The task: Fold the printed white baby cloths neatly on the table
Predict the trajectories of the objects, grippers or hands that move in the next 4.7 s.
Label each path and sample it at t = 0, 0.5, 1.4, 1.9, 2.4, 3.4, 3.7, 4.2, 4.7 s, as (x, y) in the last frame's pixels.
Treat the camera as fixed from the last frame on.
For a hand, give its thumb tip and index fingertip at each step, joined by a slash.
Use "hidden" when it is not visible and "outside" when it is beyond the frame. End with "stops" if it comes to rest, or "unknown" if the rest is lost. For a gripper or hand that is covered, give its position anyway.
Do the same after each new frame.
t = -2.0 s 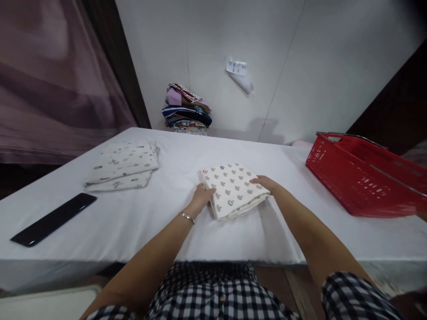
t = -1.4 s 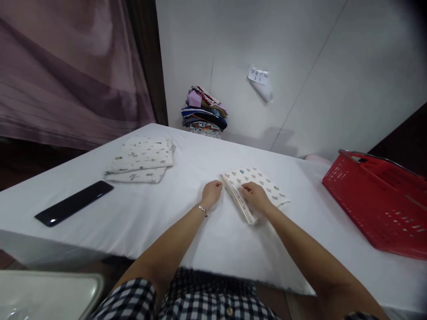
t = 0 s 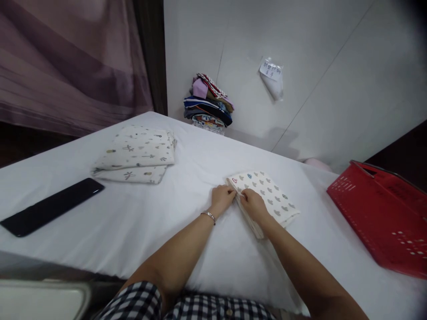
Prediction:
left hand: (235, 192)/(235, 196) (234, 190)/(236, 194) (236, 197)/(237, 202) (237, 197)/(237, 202) (236, 193)/(235, 199) (234, 193)/(234, 196) (236, 192)/(233, 193) (233, 186)/(231, 187) (229, 183)/(227, 186)

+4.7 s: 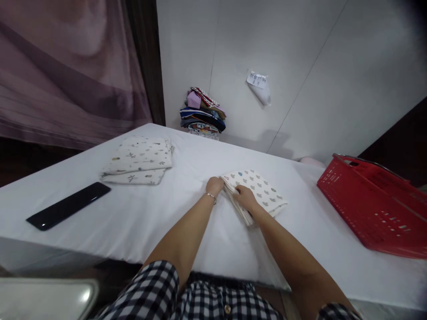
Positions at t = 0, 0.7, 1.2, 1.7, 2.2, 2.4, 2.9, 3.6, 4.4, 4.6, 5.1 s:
right hand: (235, 195)/(233, 192) (232, 196)/(231, 188) (231, 191)/(229, 186) (230, 185)/(227, 183) (233, 191)/(229, 192) (234, 194)/(230, 195) (231, 216)/(230, 206) (239, 217)/(234, 206) (247, 212)/(243, 200) (248, 211)/(243, 198) (248, 213)/(240, 203)

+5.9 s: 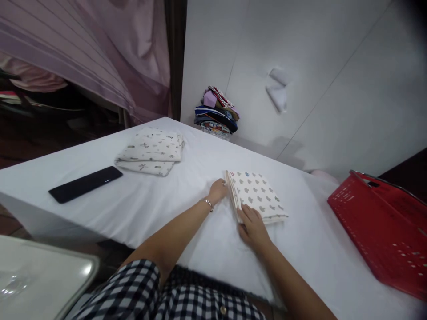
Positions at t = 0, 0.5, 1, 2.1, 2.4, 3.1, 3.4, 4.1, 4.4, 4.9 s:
white baby cloth with bear print: (255, 196) (255, 196) (253, 196) (254, 194) (252, 195) (250, 197) (246, 198) (251, 198) (251, 197) (252, 193)
left hand: (227, 189)/(226, 184) (225, 174)/(229, 169) (222, 173)/(227, 172) (247, 187)/(245, 177) (246, 190)/(245, 180) (246, 191)/(245, 182) (245, 192)/(244, 182) (246, 192)/(244, 182) (246, 190)/(242, 179) (254, 219)/(257, 211)
right hand: (243, 224)/(237, 209) (242, 224)/(238, 208) (241, 223)/(236, 207) (239, 222)/(235, 208) (258, 212)/(255, 201) (261, 192)/(264, 185) (248, 175)/(251, 170) (266, 190)/(269, 184) (274, 200)/(276, 201) (279, 201)/(278, 202)

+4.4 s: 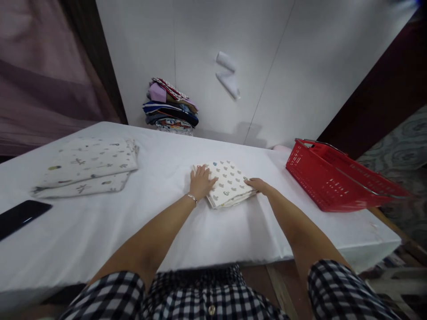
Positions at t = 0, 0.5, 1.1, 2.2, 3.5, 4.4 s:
left hand: (217, 179)/(211, 170) (229, 202)/(230, 194) (228, 201)/(229, 200) (227, 202)/(228, 201) (229, 206)/(231, 200) (233, 215)/(234, 199)
right hand: (244, 180)/(247, 180) (248, 179)/(249, 180) (249, 194)/(242, 190) (249, 196)/(242, 189) (248, 199)/(243, 193) (224, 176)/(226, 170)

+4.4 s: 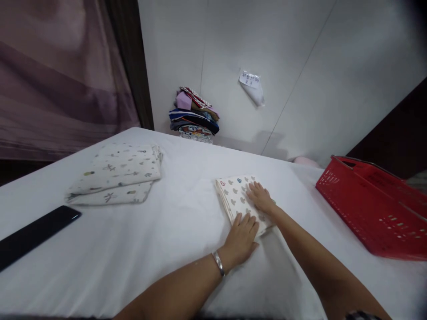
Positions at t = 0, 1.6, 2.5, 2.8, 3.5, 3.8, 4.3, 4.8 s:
white baby cloth with bear print: (243, 204) (250, 207) (260, 210) (258, 208) (242, 182) (254, 206) (249, 199) (236, 196)
left hand: (260, 244)/(261, 224) (232, 201)/(226, 203) (236, 198)/(225, 199) (237, 202)/(228, 199) (199, 184)/(221, 182) (218, 186)/(233, 191) (236, 201)/(232, 191) (238, 198)/(232, 185)
right hand: (248, 193)/(249, 185) (268, 200)/(266, 205) (279, 204)/(268, 209) (278, 193)/(269, 197) (272, 162)/(264, 167) (276, 189)/(275, 190) (269, 192)/(264, 180) (231, 212)/(240, 189)

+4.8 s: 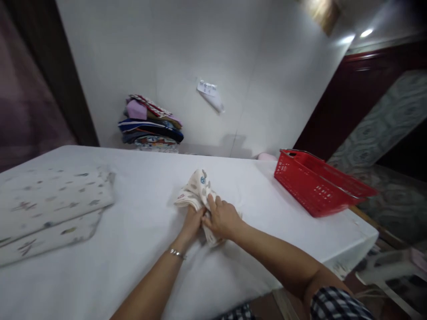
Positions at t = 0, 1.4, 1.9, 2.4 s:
white baby cloth with bear print: (206, 203) hidden (336, 155) hidden

